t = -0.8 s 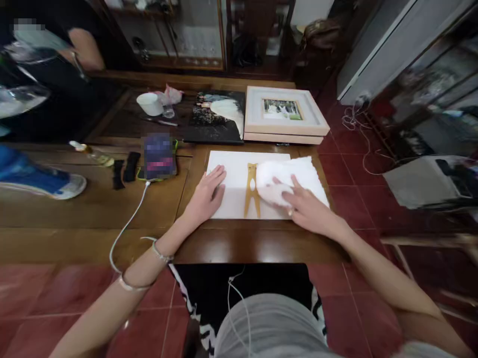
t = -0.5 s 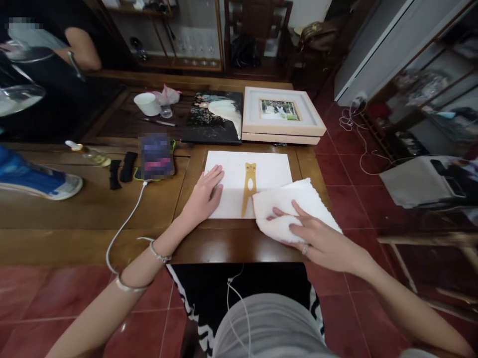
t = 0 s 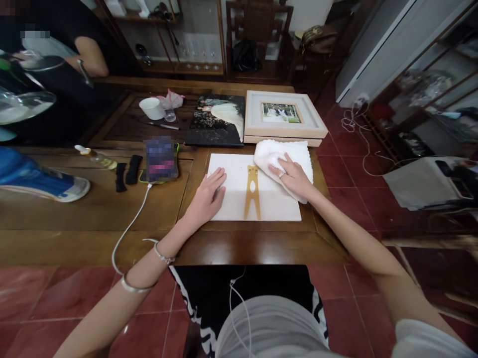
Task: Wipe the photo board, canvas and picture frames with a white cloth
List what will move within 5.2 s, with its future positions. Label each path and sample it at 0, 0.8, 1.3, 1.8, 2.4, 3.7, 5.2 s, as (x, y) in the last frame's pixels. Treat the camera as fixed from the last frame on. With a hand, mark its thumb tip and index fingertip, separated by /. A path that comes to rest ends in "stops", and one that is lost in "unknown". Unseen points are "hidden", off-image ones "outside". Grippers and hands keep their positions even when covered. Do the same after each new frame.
white cloth: (284, 164) (278, 164) (260, 210) (262, 164) (264, 173) (233, 158) (287, 173)
right hand: (269, 167)/(276, 176) (259, 167)/(265, 176) (254, 250)/(249, 249) (246, 180)/(240, 177) (253, 194)/(245, 190) (210, 163)/(220, 170) (277, 188)/(275, 194)

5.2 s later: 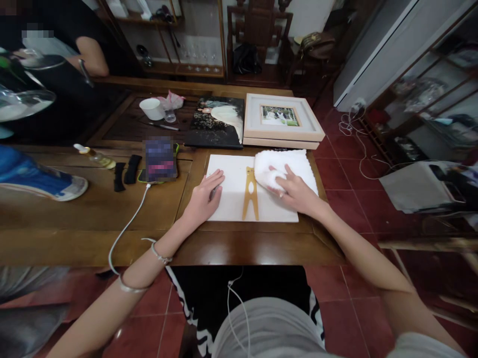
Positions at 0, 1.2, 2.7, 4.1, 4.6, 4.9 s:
white cloth: (285, 175) (293, 208) (273, 176) (263, 175) (241, 198) (257, 196)
left hand: (222, 187)/(229, 178) (222, 187)/(229, 179) (222, 188)/(228, 179) (222, 187)/(229, 178) (215, 183)/(223, 165) (220, 184)/(227, 173)
right hand: (275, 189)/(273, 195) (291, 236)/(288, 247) (257, 197)/(251, 196) (251, 195)/(245, 193) (227, 234)/(222, 228) (246, 227)/(240, 223)

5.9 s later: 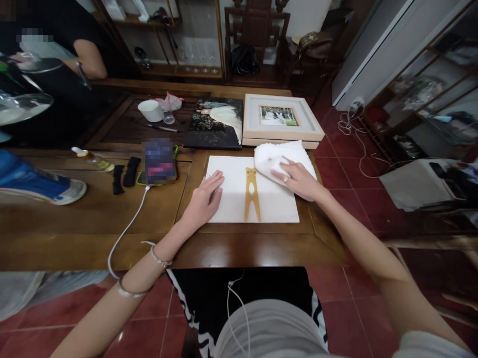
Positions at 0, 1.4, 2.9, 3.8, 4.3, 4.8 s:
white cloth: (285, 165) (296, 208) (286, 167) (284, 168) (292, 205) (280, 170)
right hand: (273, 172)/(281, 182) (287, 230)/(294, 237) (272, 167)/(284, 177) (272, 171)/(285, 179) (303, 236)/(302, 238) (279, 190)/(264, 190)

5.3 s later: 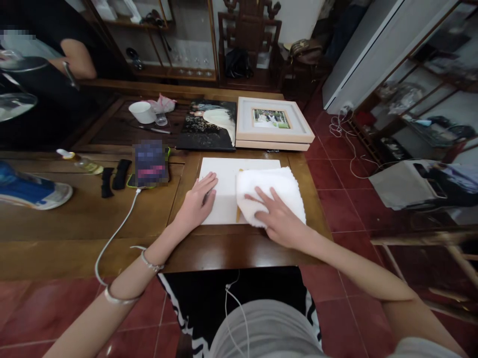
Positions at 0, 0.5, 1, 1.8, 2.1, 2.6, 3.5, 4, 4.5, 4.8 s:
white cloth: (270, 196) (258, 196) (256, 168) (262, 174) (235, 164) (263, 162) (277, 164) (290, 215) (276, 165) (283, 205)
right hand: (272, 223)/(254, 223) (254, 224)/(235, 223) (251, 187)/(235, 182) (265, 197)/(246, 195) (227, 178)/(215, 179) (262, 176)/(247, 174) (263, 180)/(261, 179) (297, 250)/(282, 255) (262, 178)/(260, 179) (277, 235)/(268, 238)

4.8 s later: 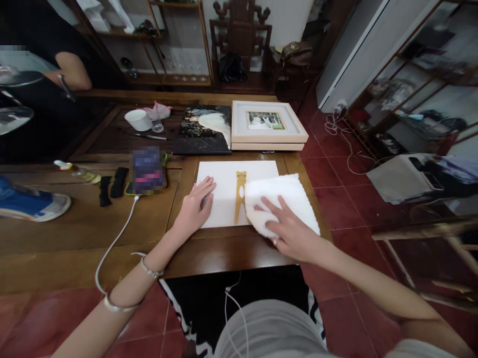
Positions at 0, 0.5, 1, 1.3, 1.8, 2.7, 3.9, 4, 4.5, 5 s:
white cloth: (280, 205) (269, 171) (253, 218) (252, 171) (246, 219) (244, 203) (234, 191) (235, 210) (250, 176) (231, 166)
left hand: (213, 195)/(219, 186) (212, 194)/(219, 185) (213, 195)/(219, 185) (213, 194)/(219, 186) (210, 195)/(219, 185) (210, 195)/(218, 183) (204, 191)/(209, 169) (201, 190)/(209, 169) (211, 190)/(219, 184) (213, 194)/(219, 185)
right hand: (276, 235)/(267, 238) (252, 180)/(260, 186) (244, 257)/(234, 256) (239, 188)/(232, 189) (230, 258)/(219, 252) (227, 233)/(217, 227) (220, 225)/(212, 223) (223, 247)/(216, 246) (235, 196)/(232, 196) (208, 172)/(212, 175)

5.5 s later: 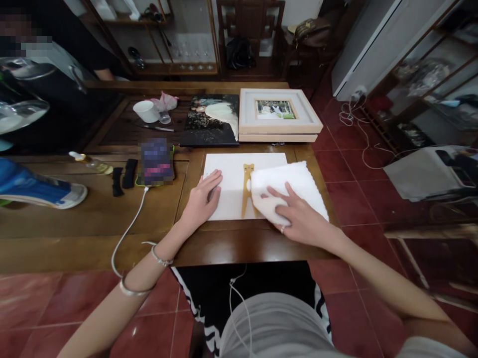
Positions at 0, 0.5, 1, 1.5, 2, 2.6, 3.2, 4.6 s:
white cloth: (288, 194) (283, 157) (297, 206) (282, 162) (292, 201) (288, 185) (281, 162) (264, 202)
right hand: (278, 219)/(278, 225) (271, 171)/(273, 174) (305, 236)/(308, 244) (281, 180)/(266, 180) (304, 232)/(284, 238) (293, 212)/(276, 214) (278, 182)/(266, 180) (273, 233)/(253, 237)

